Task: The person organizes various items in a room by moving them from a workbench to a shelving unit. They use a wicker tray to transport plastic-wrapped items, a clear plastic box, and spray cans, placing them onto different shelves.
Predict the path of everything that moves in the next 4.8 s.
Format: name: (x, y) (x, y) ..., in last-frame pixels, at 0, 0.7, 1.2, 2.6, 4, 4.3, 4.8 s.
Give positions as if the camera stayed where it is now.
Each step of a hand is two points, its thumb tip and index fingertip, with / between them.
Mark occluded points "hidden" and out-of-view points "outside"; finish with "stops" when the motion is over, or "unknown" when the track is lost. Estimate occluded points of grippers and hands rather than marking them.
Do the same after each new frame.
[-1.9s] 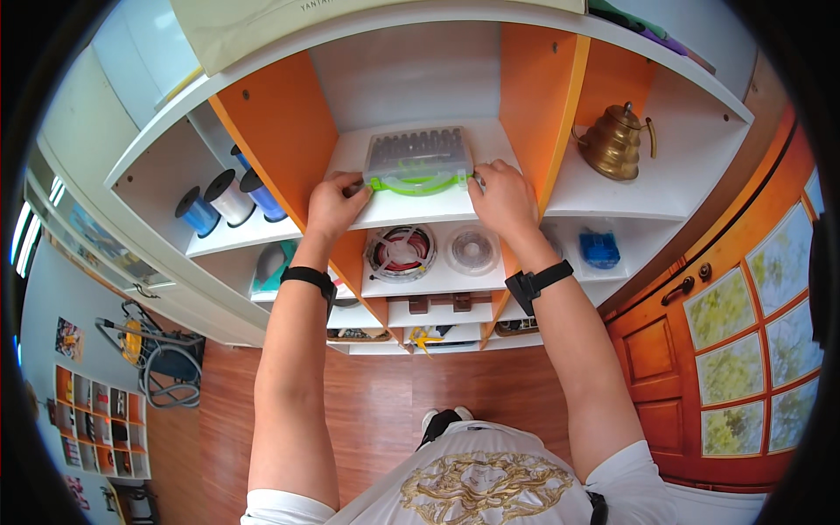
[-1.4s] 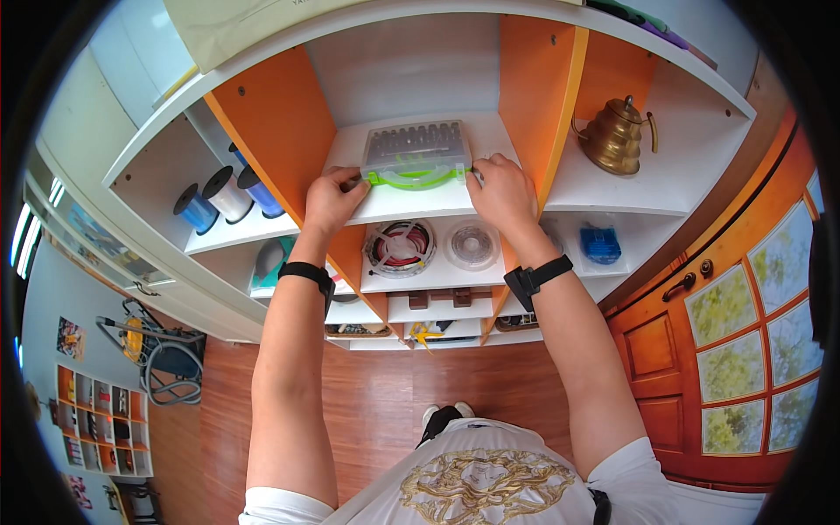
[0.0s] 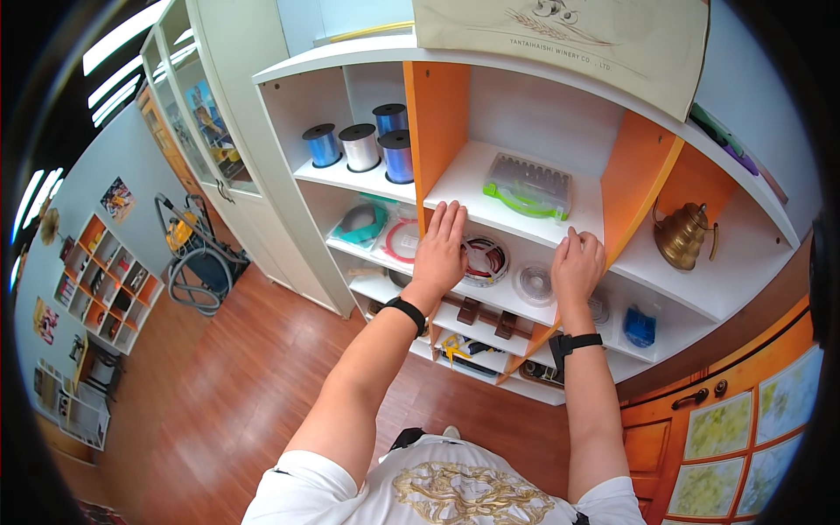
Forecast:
left hand: (459, 249)/(462, 209) outside (339, 517)/(345, 519) outside outside outside outside
right hand: (567, 244)/(573, 232) (505, 472)/(511, 480) (421, 408)/(431, 417) (256, 454)/(261, 447) (198, 508)/(201, 505) outside/(183, 522) (189, 511)/(191, 513)

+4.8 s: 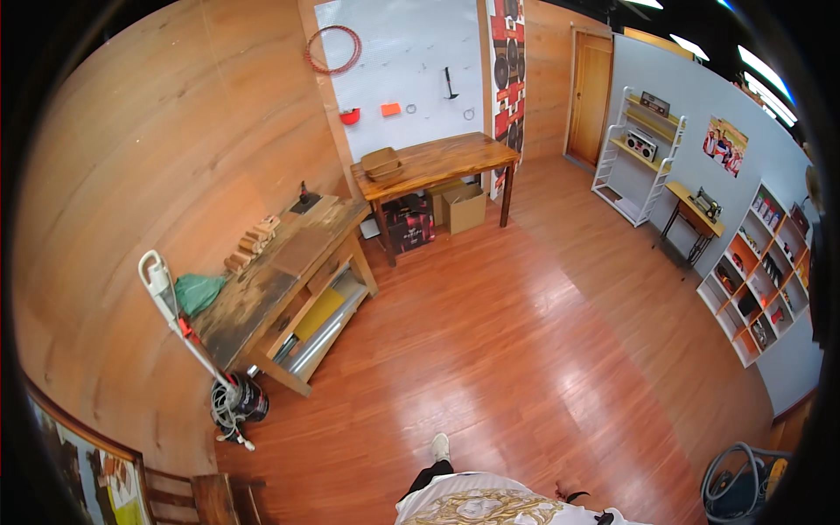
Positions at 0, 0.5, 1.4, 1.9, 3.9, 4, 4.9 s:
left hand: (387, 513)/(387, 518) (370, 395)/(375, 408) (392, 370)/(400, 377) (393, 370)/(396, 374) (393, 224)/(396, 226) (392, 221)/(395, 222) (386, 187)/(390, 191)
right hand: (556, 481)/(553, 488) (528, 403)/(525, 414) (518, 310)/(522, 323) (541, 356)/(540, 360) (490, 226)/(493, 229) (491, 226)/(494, 229) (474, 198)/(477, 200)

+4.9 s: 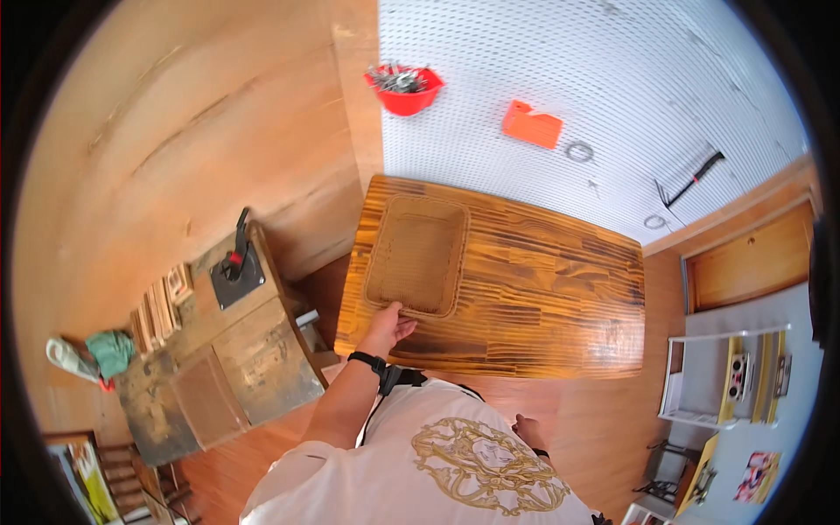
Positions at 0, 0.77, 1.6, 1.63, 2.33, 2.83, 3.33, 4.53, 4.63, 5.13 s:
wicker tray: (415, 255) (303, 309) (265, 349) (266, 349) (263, 352) (263, 352) (263, 352) hidden hidden hidden
wicker tray: (410, 304) (410, 304) (410, 304) (410, 304) (410, 304) (416, 259) (411, 295) (559, 327) (582, 335) (629, 444)
left hand: (401, 304)/(405, 307) (314, 372)/(319, 368) (273, 402)/(282, 403) (271, 404)/(278, 408) (342, 315)/(332, 310) (380, 304)/(371, 300) (373, 343)/(368, 327) (520, 347)/(524, 349) (543, 354)/(546, 357) (604, 429)/(600, 432)
right hand: (516, 416)/(515, 424) (527, 362)/(530, 371) (516, 380)/(520, 388) (515, 379)/(519, 387) (500, 367)/(502, 378) (498, 439)/(496, 448) (497, 429)/(494, 438) (462, 495)/(453, 494) (468, 500)/(460, 498) (513, 520)/(507, 515)

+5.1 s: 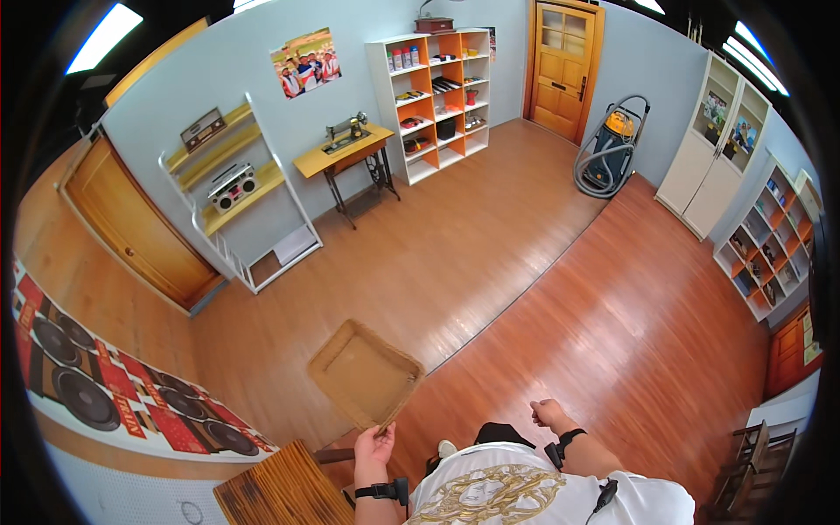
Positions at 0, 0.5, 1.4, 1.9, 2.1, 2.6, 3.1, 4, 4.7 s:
wicker tray: (365, 374) (442, 302) (475, 239) (497, 204) (491, 207) (485, 188) (484, 188) (438, 171) (421, 143)
left hand: (375, 426)/(381, 422) (419, 363)/(418, 356) (451, 268)/(438, 265) (453, 228)/(451, 223) (447, 227)/(444, 224) (457, 205)/(450, 207) (456, 203)/(451, 205) (420, 192)/(417, 196) (408, 161)/(408, 164)
right hand: (531, 402)/(531, 413) (506, 313)/(498, 329) (499, 267)/(493, 270) (544, 208)/(540, 215) (541, 204)/(539, 207) (525, 191)/(523, 193) (521, 191)/(520, 193) (468, 166)/(468, 168) (445, 139)/(447, 142)

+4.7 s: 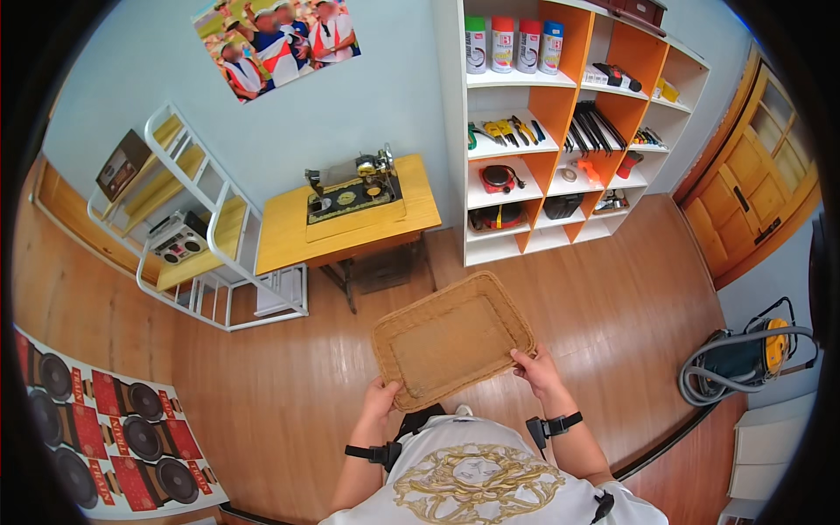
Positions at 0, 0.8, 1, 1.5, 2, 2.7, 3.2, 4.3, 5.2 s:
wicker tray: (453, 340) (417, 230) (414, 230) (413, 231) (411, 216) stops
spray can with green cap: (475, 45) (475, 45) (475, 45) (475, 45) (475, 45) (474, 41) (502, 58) (382, 210) (378, 218)
left hand: (400, 381)/(403, 375) (375, 260)/(378, 255) (374, 258)/(375, 253) (370, 256)/(366, 263) (364, 252)/(353, 260) (374, 283)/(369, 288) (379, 223)/(374, 226) (395, 220)/(379, 221) (389, 227)/(371, 227)
right hand: (513, 351)/(518, 345) (538, 290)/(533, 295) (534, 282)/(530, 288) (534, 252)/(529, 257) (500, 100)/(508, 92) (465, 70)/(488, 58) (490, 89)/(510, 76) (461, 201)/(466, 196) (486, 205)/(493, 205)

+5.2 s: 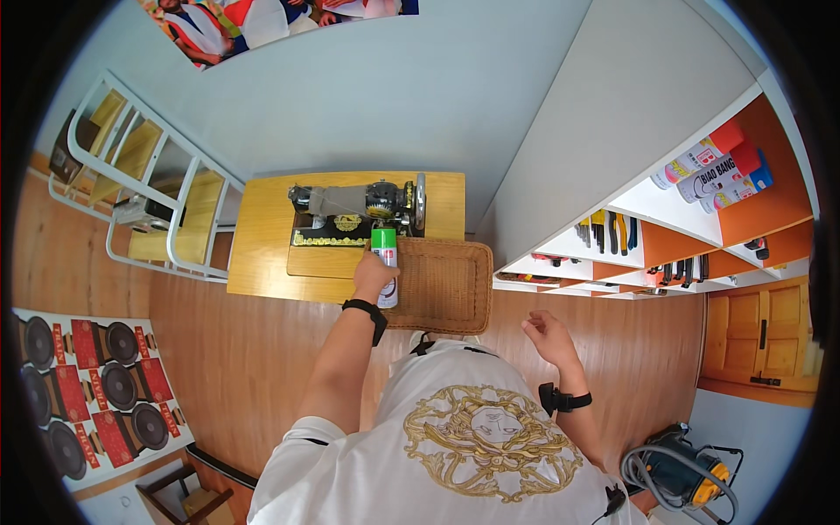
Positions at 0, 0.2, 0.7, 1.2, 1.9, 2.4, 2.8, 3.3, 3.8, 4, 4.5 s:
spray can with orange-red cap: (697, 156) (697, 156) (697, 156) (697, 148) (710, 189) (541, 272) (447, 280) (421, 272) stops
left hand: (396, 274)/(374, 261) (398, 273)/(373, 259) (394, 275)/(370, 259) (384, 290)/(362, 278) (379, 305)/(358, 295) (401, 295)/(386, 284) (374, 318)/(361, 309) (341, 347)/(330, 341) (364, 321)/(352, 311) (380, 310)/(368, 301) (404, 296)/(393, 286)
right hand: (525, 324)/(534, 315) (526, 323)/(535, 315) (545, 299)/(550, 291) (661, 177)/(693, 180) (668, 191)/(690, 190) (514, 304)/(541, 273) (439, 302)/(460, 283) (408, 291)/(430, 280) (422, 293)/(445, 293) (463, 287)/(473, 281) (676, 217)/(684, 218)

